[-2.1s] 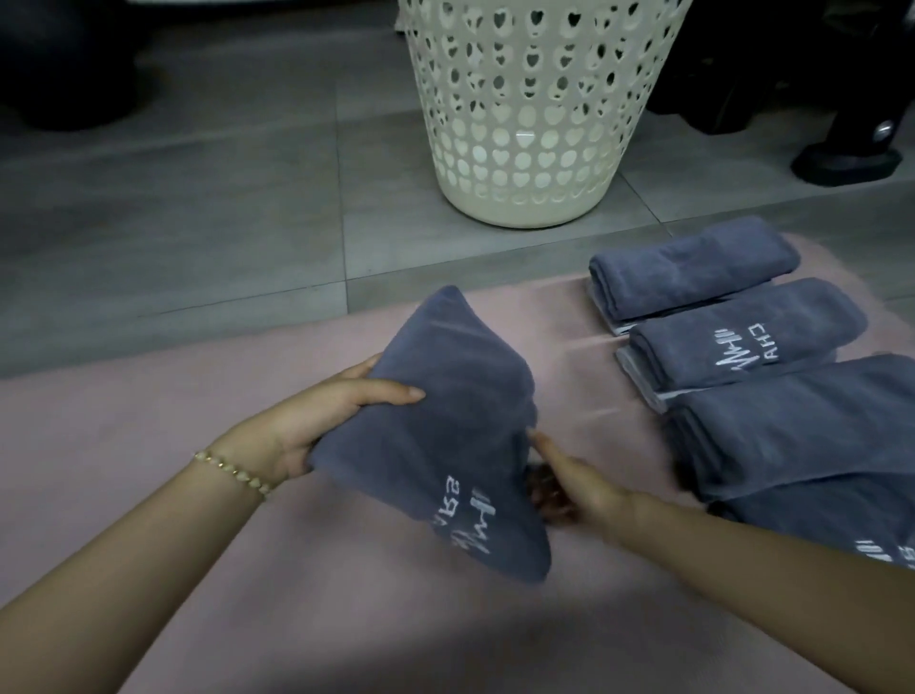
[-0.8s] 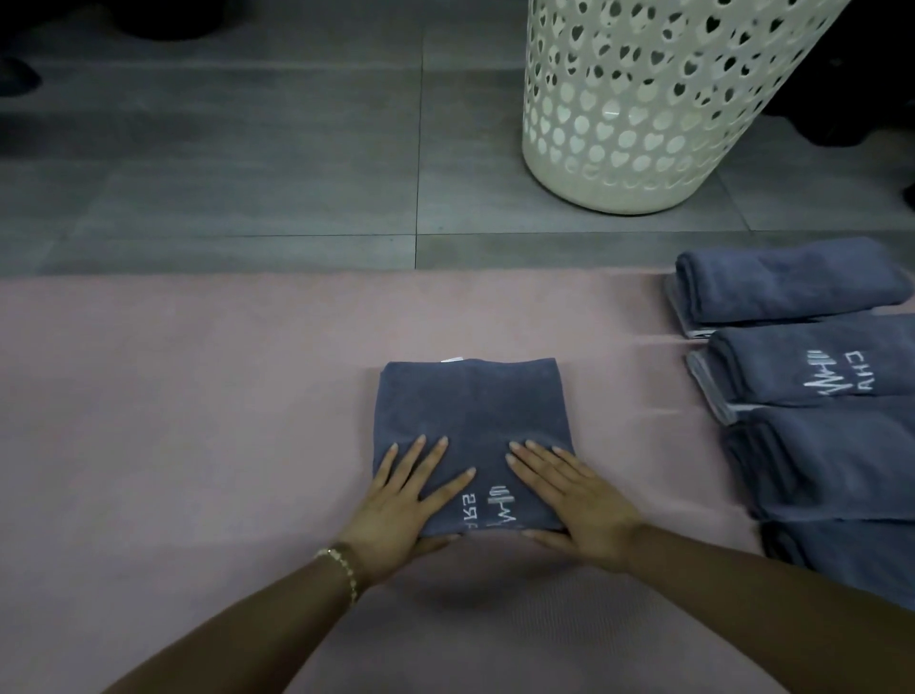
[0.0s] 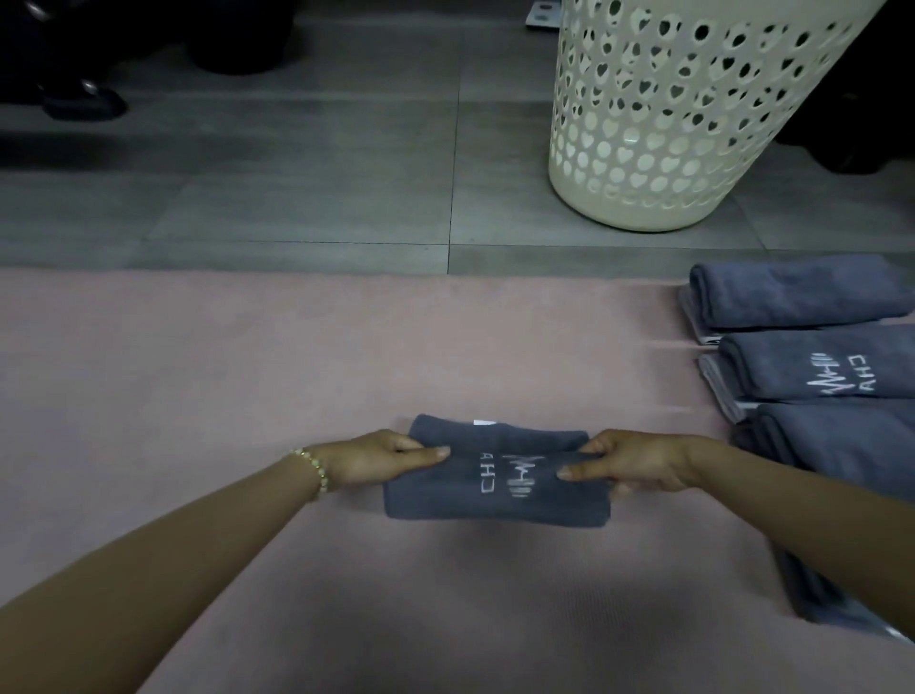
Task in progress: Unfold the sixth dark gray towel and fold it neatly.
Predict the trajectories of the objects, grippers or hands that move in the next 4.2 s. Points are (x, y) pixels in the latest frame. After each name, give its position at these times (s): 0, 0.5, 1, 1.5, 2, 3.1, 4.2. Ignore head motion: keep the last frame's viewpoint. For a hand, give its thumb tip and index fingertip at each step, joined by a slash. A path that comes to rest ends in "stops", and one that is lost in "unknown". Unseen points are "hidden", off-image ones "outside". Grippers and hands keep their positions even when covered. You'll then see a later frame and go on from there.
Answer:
dark gray towel with white logo: (497, 475) (497, 461) (497, 468) (500, 467) (515, 472) (467, 486) outside
left hand: (453, 453)/(432, 483) (416, 421)/(413, 450) (420, 430)/(406, 457) (467, 438)/(464, 427) (455, 441)/(458, 412) (478, 460)/(476, 451) (883, 547)/(852, 539)
right hand: (557, 479)/(553, 484) (564, 425)/(570, 444) (567, 424)/(582, 445) (488, 450)/(482, 410) (568, 453)/(556, 414) (478, 441)/(472, 474) outside

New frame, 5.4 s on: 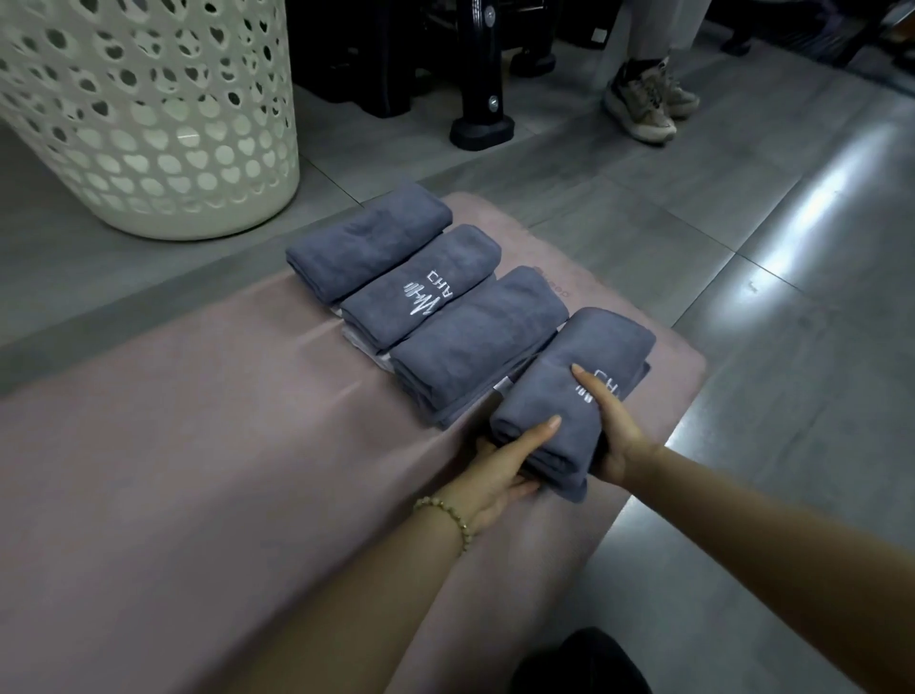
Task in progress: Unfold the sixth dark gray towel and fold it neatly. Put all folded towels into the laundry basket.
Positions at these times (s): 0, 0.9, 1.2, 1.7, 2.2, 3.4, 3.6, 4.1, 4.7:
dark gray towel with white logo: (575, 389) (312, 210) (215, 267) (251, 379) (253, 387) (253, 387) (253, 387) (259, 390) (231, 357)
dark gray towel with white logo: (572, 479) hidden hidden (297, 451) hidden (310, 406) (310, 406) (305, 432) hidden
plain folded dark gray towel: (480, 343) (480, 343) (480, 343) (480, 343) (456, 329) (471, 337) (475, 334) (463, 307) (463, 307)
left hand: (567, 423)/(549, 416) (279, 290)/(299, 281) (198, 330)/(222, 325) (249, 396)/(134, 407) (402, 310)/(356, 282) (417, 345)/(399, 336) (430, 352)/(397, 346) (227, 387)/(240, 415) (221, 339)/(260, 362)
right hand: (568, 369)/(540, 400) (269, 188)/(283, 208) (174, 249)/(184, 269) (310, 331)/(308, 343) (478, 264)/(473, 283) (503, 297)/(530, 292) (505, 291)/(529, 281) (255, 356)/(287, 364) (217, 341)/(220, 356)

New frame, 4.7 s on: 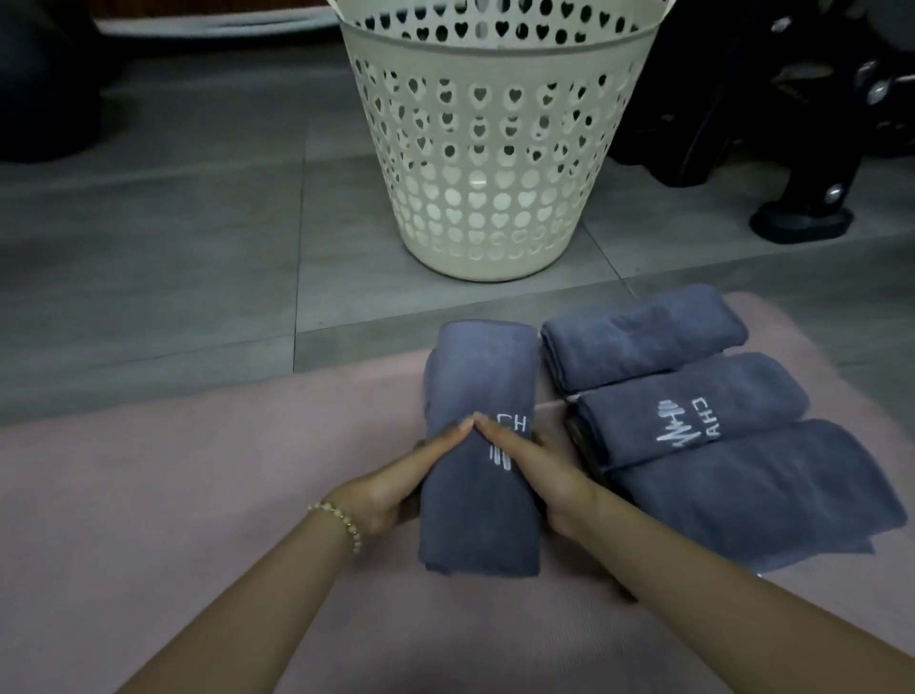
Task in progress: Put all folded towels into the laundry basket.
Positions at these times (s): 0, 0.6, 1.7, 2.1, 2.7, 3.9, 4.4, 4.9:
dark gray towel with white logo: (482, 446) outside outside outside outside (226, 334) (226, 311) (226, 311)
white perforated laundry basket: (495, 126) (495, 126) (487, 105) (392, 111) (230, 204) (180, 161) stops
left hand: (478, 422)/(495, 443) outside outside/(388, 77) outside/(280, 61) outside outside outside/(2, 63) outside/(585, 44)
right hand: (473, 419)/(465, 426) outside outside outside outside (195, 305)/(259, 336) (188, 124)/(231, 115) (758, 25)/outside

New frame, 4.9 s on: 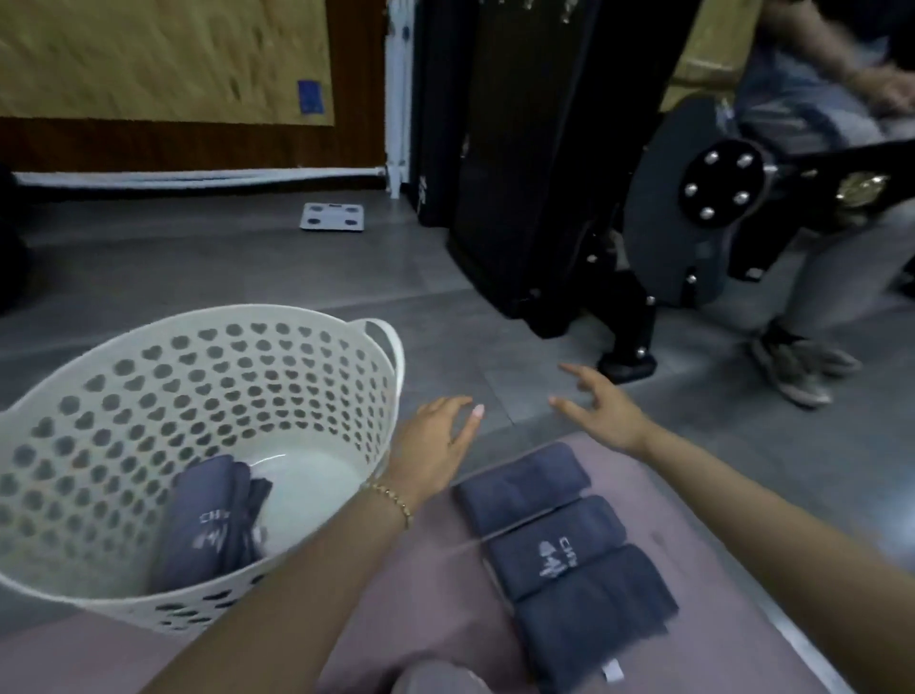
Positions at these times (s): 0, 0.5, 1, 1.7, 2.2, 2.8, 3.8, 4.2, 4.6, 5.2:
plain folded dark gray towel: (595, 612) (595, 612) (604, 614) (654, 578) (578, 376) (264, 392) (287, 508) (288, 486) stops
left hand: (480, 411)/(471, 401) (570, 562)/(559, 536) (564, 594)/(553, 568) (583, 546)/(576, 541) (464, 364)/(457, 357) (112, 447)/(127, 433) (110, 437)/(128, 425) (125, 450)/(133, 437) (277, 392)/(274, 361) (522, 489)/(506, 464)
right hand: (548, 402)/(557, 368) (637, 591)/(664, 621) (595, 594)/(585, 608) (649, 566)/(633, 577) (578, 358)/(560, 370) (252, 380)/(264, 389) (276, 500)/(308, 508) (264, 453)/(274, 432) (381, 373)/(380, 322) (589, 536)/(617, 531)

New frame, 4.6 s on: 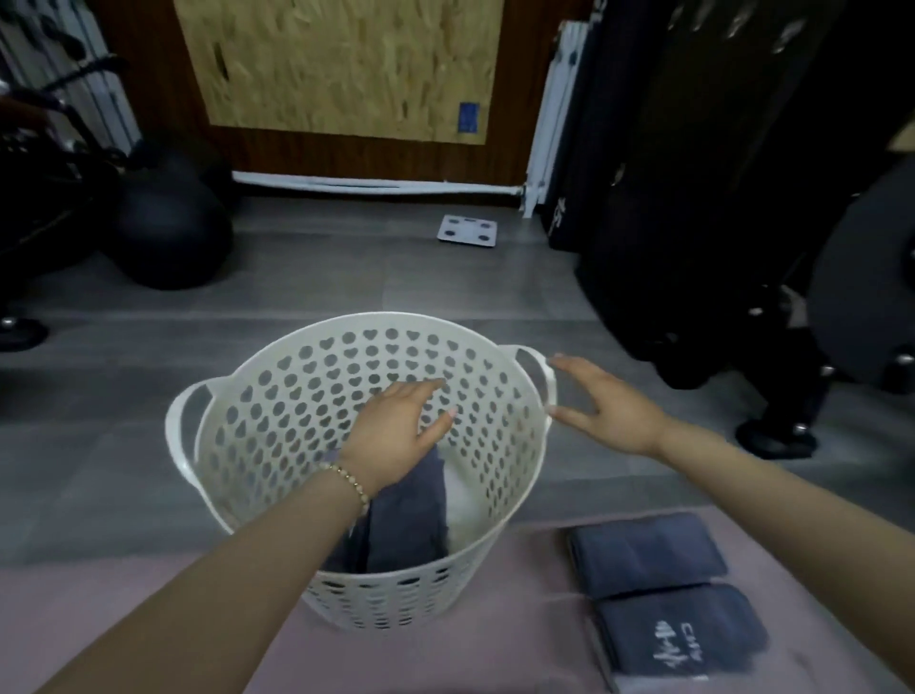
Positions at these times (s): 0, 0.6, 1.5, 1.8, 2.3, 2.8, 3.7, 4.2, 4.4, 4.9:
dark gray towel with white logo: (681, 632) (681, 632) (665, 634) (676, 629) (746, 524) (481, 359) (336, 494) (327, 488) stops
left hand: (455, 411)/(445, 376) (661, 561)/(641, 525) (629, 580)/(613, 551) (640, 578)/(617, 549) (673, 475)/(654, 441) (318, 420)/(321, 387) (249, 424)/(266, 423) (270, 421)/(272, 433) (301, 437)/(301, 407) (631, 445)/(615, 425)
right hand: (546, 409)/(547, 356) (735, 639)/(767, 642) (677, 598)/(663, 620) (700, 600)/(677, 621) (765, 501)/(742, 503) (472, 333)/(467, 344) (312, 469)/(332, 481) (353, 446)/(366, 458) (419, 402)/(436, 381) (693, 461)/(715, 431)

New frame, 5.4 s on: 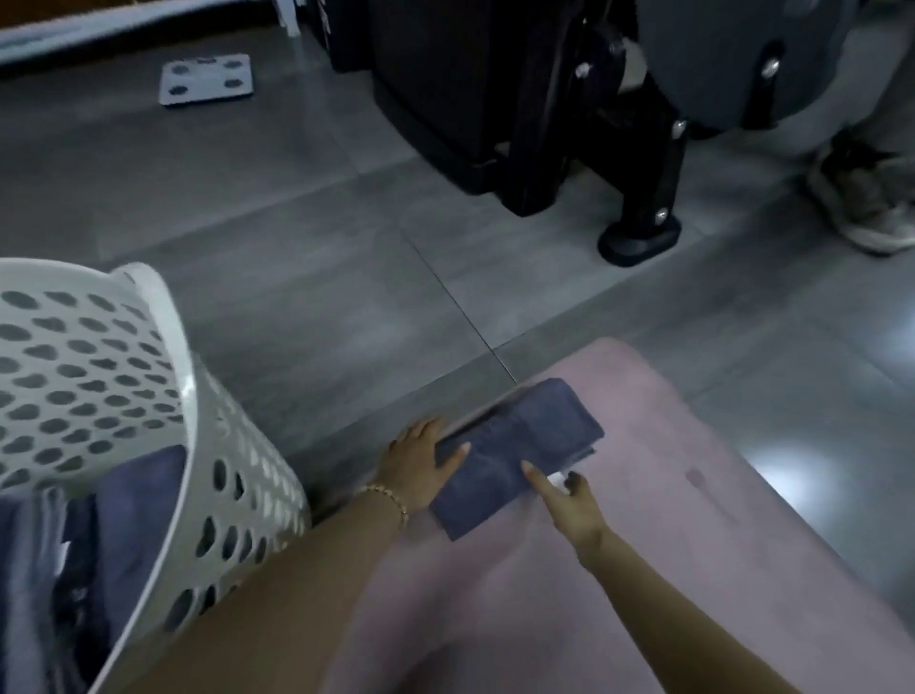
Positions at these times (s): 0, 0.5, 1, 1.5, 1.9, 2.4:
plain folded dark gray towel: (515, 455) (512, 462) (531, 452) (254, 320) outside (13, 563)
left hand: (467, 444)/(442, 413) (491, 443)/(467, 455) (517, 442)/(502, 457) (24, 423)/(232, 332) outside outside
right hand: (525, 472)/(547, 478) (504, 444)/(497, 451) (536, 435)/(508, 452) (89, 280)/(230, 287) outside outside/(37, 557)

